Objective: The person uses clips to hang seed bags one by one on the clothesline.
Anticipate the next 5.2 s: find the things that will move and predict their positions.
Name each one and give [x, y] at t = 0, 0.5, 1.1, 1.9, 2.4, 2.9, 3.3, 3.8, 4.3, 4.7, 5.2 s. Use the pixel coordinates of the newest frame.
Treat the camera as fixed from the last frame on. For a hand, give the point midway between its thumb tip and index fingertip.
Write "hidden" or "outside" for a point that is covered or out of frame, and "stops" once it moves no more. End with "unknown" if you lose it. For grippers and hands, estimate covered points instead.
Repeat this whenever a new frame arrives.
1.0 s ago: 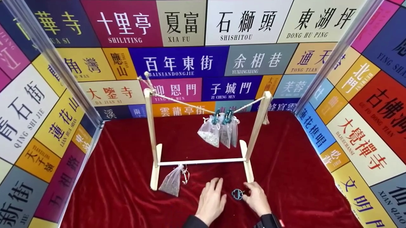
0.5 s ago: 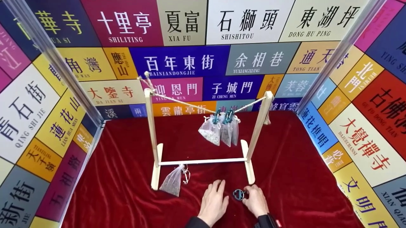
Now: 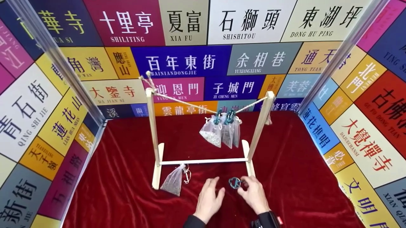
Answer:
teal plastic clip: [235, 183] [221, 181] [216, 183] [217, 181] [217, 183] [217, 178] [217, 170] [217, 152] [215, 124] [212, 112] [211, 113]
mesh drawstring seed bag: [174, 181] [174, 181] [174, 181] [174, 181] [175, 178] [179, 178] [184, 178] [189, 160] [195, 143] [196, 136] [197, 134]
left hand: [225, 179] [218, 174] [216, 179] [189, 163] [185, 166] unknown
right hand: [244, 181] [230, 174] [225, 175] [227, 175] [227, 177] [227, 173] [227, 165] [229, 147] [227, 121] [224, 107] [219, 104]

